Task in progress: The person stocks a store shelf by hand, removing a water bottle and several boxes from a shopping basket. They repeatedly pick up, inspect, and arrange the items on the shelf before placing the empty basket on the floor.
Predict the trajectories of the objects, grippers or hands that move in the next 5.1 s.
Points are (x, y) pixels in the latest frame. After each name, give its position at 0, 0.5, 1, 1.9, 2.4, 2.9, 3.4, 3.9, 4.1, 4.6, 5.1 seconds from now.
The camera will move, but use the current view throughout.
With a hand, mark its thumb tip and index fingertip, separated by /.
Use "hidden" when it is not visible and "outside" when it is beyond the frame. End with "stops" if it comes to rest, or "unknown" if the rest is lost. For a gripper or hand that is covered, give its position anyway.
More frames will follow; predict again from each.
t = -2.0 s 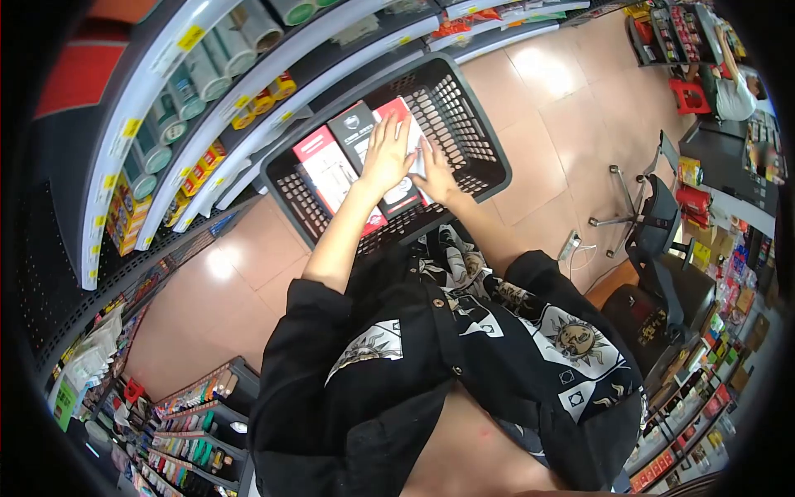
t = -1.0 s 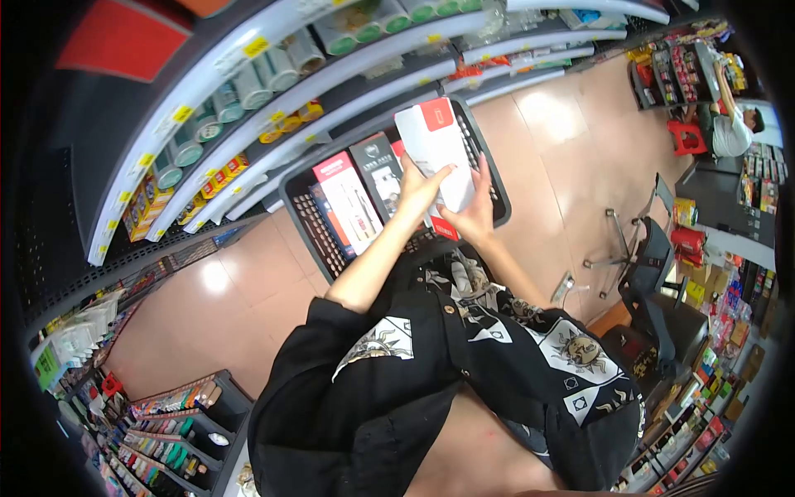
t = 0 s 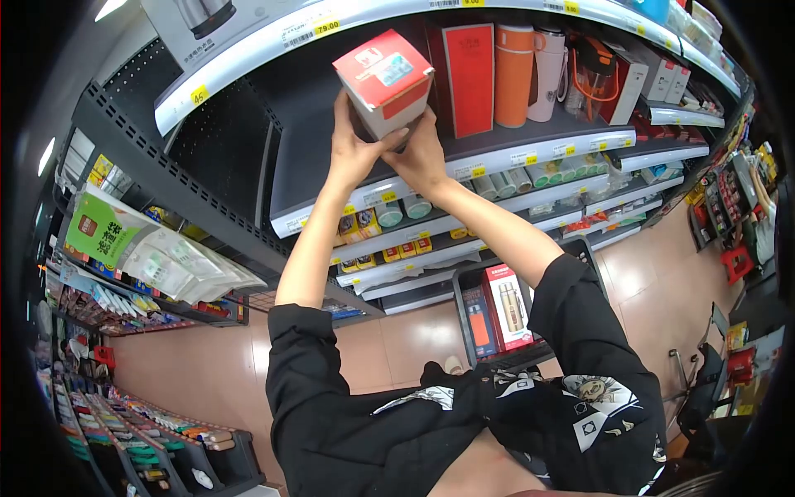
white and red carton: (385, 84) (382, 53) (389, 42) (394, 44) (399, 54) hidden hidden hidden hidden (419, 53) hidden
white and red carton: (577, 251) (577, 251) (577, 251) (577, 251) (577, 251) (577, 251) (571, 262) (597, 261) (610, 240) (478, 178) (379, 65)
left hand: (407, 135)/(355, 83) (389, 71)/(366, 47) (397, 68)/(374, 49) (400, 69)/(372, 44) (400, 73)/(370, 60) (532, 268)/(532, 257) (567, 295)/(568, 283) (579, 291)/(553, 276) (602, 283)/(580, 260) (455, 165)/(435, 144) (395, 97)/(372, 71)
right hand: (380, 148)/(417, 99) (376, 98)/(406, 65) (385, 81)/(413, 51) (397, 71)/(416, 64) (404, 143)/(400, 106) (560, 298)/(572, 279) (543, 312)/(556, 285) (572, 302)/(599, 280) (580, 295)/(615, 269) (460, 190)/(499, 144) (377, 104)/(411, 65)

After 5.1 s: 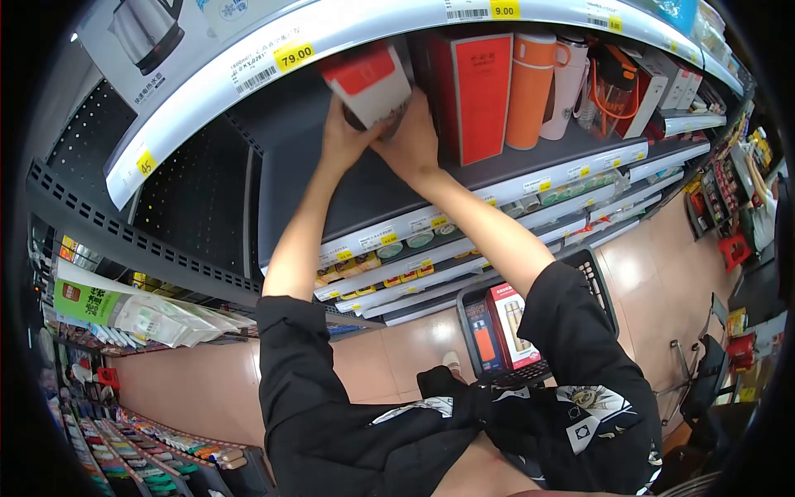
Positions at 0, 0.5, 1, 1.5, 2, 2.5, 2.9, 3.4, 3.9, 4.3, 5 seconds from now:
white and red carton: (370, 87) (395, 79) (396, 71) (400, 87) hidden hidden hidden (397, 85) (397, 85) hidden hidden
white and red carton: (564, 289) (564, 289) (564, 289) (564, 289) (564, 289) (552, 293) (574, 282) (608, 269) (463, 215) (390, 97) (407, 94)
left hand: (390, 121)/(360, 89) (399, 90)/(379, 68) (413, 90)/(388, 72) (418, 106)/(404, 98) (542, 310)/(542, 295) (568, 327)/(565, 310) (573, 319)/(570, 299) (608, 307)/(585, 273) (444, 211)/(400, 164) (416, 140)/(365, 91) (431, 129)/(379, 93)
right hand: (369, 133)/(409, 82) (388, 147)/(390, 119) (399, 129)/(396, 116) (430, 181)/(415, 160) (558, 312)/(568, 292) (537, 318)/(554, 301) (555, 317)/(577, 292) (584, 309)/(618, 279) (438, 227)/(458, 175) (383, 155)/(426, 101) (430, 168)/(436, 134)

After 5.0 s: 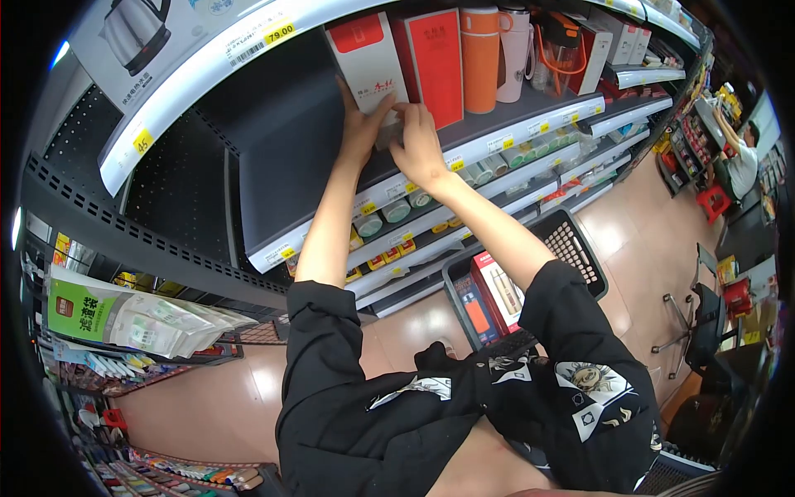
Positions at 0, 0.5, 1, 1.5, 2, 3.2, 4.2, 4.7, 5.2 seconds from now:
white and red carton: (370, 72) (371, 67) (371, 70) (383, 106) stops
black box with orange top: (520, 269) (520, 269) (520, 269) (520, 269) (524, 266) (499, 252) (293, 75) (312, 80) (313, 76)
left hand: (395, 101)/(345, 77) (391, 96)/(349, 81) (389, 95)/(348, 79) (434, 164)/(401, 136) (525, 274)/(514, 255) (494, 293)/(452, 245) (305, 87)/(287, 81) (314, 75)/(302, 67) (317, 75)/(298, 68)
right hand: (398, 136)/(400, 104) (393, 133)/(393, 107) (395, 138)/(392, 110) (516, 215)/(521, 201) (521, 288)/(540, 261) (473, 300)/(508, 252) (288, 116)/(321, 69) (313, 112)/(310, 102) (319, 106)/(310, 92)

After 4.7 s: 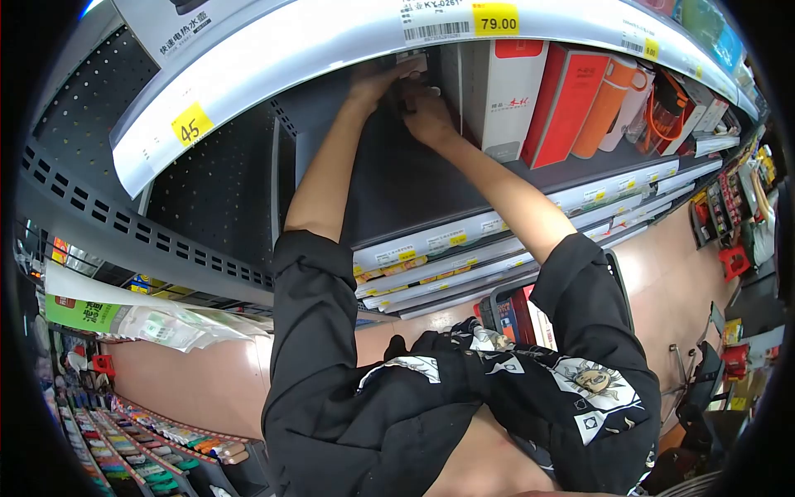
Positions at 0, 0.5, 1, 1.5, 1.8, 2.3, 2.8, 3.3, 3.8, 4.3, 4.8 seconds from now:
black box with orange top: hidden hidden hidden (556, 305) (557, 303) (585, 304) (600, 289) (419, 206) (411, 73) (421, 81) (421, 79)
left hand: (414, 66)/(395, 51) (418, 66)/(389, 50) (504, 237)/(504, 214) (541, 325)/(546, 315) (570, 321)/(568, 304) (597, 316)/(574, 301) (609, 337)/(600, 294) (419, 194)/(383, 146) (426, 116)/(379, 69) (440, 110)/(390, 68) (434, 104)/(390, 78)
right hand: (402, 109)/(400, 95) (408, 102)/(399, 82) (576, 255)/(579, 242) (556, 328)/(569, 313) (549, 335)/(571, 310) (589, 333)/(617, 310) (577, 336)/(623, 294) (430, 204)/(486, 151) (401, 137)/(463, 82) (432, 154)/(435, 122) (438, 161)/(431, 134)

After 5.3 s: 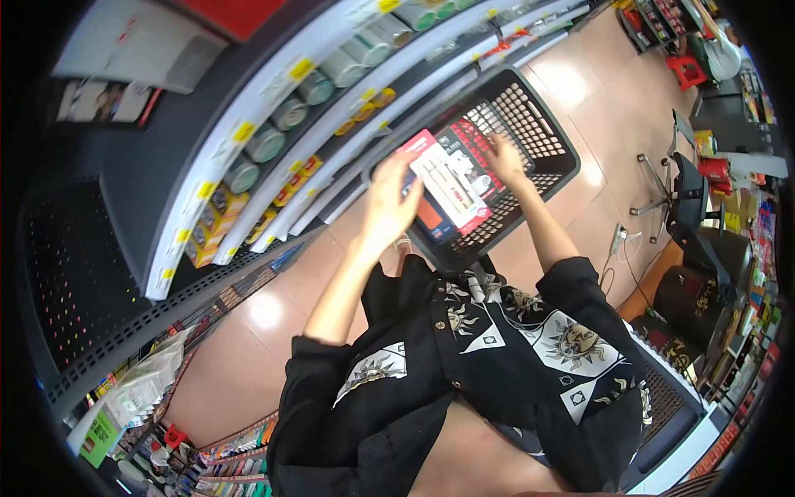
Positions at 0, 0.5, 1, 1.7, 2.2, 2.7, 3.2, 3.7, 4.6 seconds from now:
black box with orange top: (462, 159) (454, 155) (470, 140) (496, 123) (37, 236) (46, 179) (48, 156) (51, 152) (38, 223)
left hand: (416, 183)/(411, 155) (485, 184)/(481, 166) (494, 170)/(488, 151) (518, 190)/(440, 132) (138, 218)/(53, 221) (117, 167)/(54, 163) (103, 128)/(49, 150) (100, 120)/(58, 124) (412, 213)/(397, 202)
right hand: (485, 151)/(486, 133) (466, 182)/(471, 158) (475, 178)/(494, 144) (482, 209)/(541, 145) (143, 231)/(105, 155) (123, 187)/(108, 102) (125, 165)/(108, 85) (151, 175)/(109, 106) (437, 216)/(461, 159)

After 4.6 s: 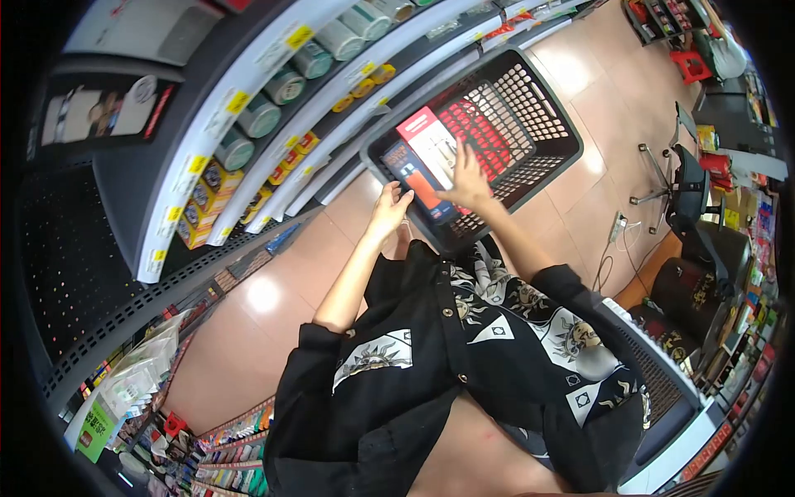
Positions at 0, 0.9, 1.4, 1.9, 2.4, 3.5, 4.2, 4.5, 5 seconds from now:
red and white vacuum cup box: (434, 149) (365, 181) (118, 304) (39, 197) (71, 116) (56, 128) stops
red and white vacuum cup box: hidden (437, 160) (437, 160) (437, 160) (437, 160) (437, 160) (437, 153) (447, 157) (344, 237)
left hand: (412, 190)/(396, 180) (424, 214)/(357, 196) (146, 305)/(90, 325) (69, 191)/(39, 219) (70, 112)/(63, 110) (211, 246)/(186, 225) (439, 185)/(421, 174) (462, 180)/(443, 168) (326, 251)/(242, 216)
right hand: (437, 195)/(462, 137) (405, 230)/(440, 169) (143, 314)/(102, 276) (82, 203)/(64, 144) (95, 156)/(81, 115) (371, 192)/(383, 160) (437, 190)/(468, 155) (444, 202)/(491, 169) (323, 255)/(335, 211)

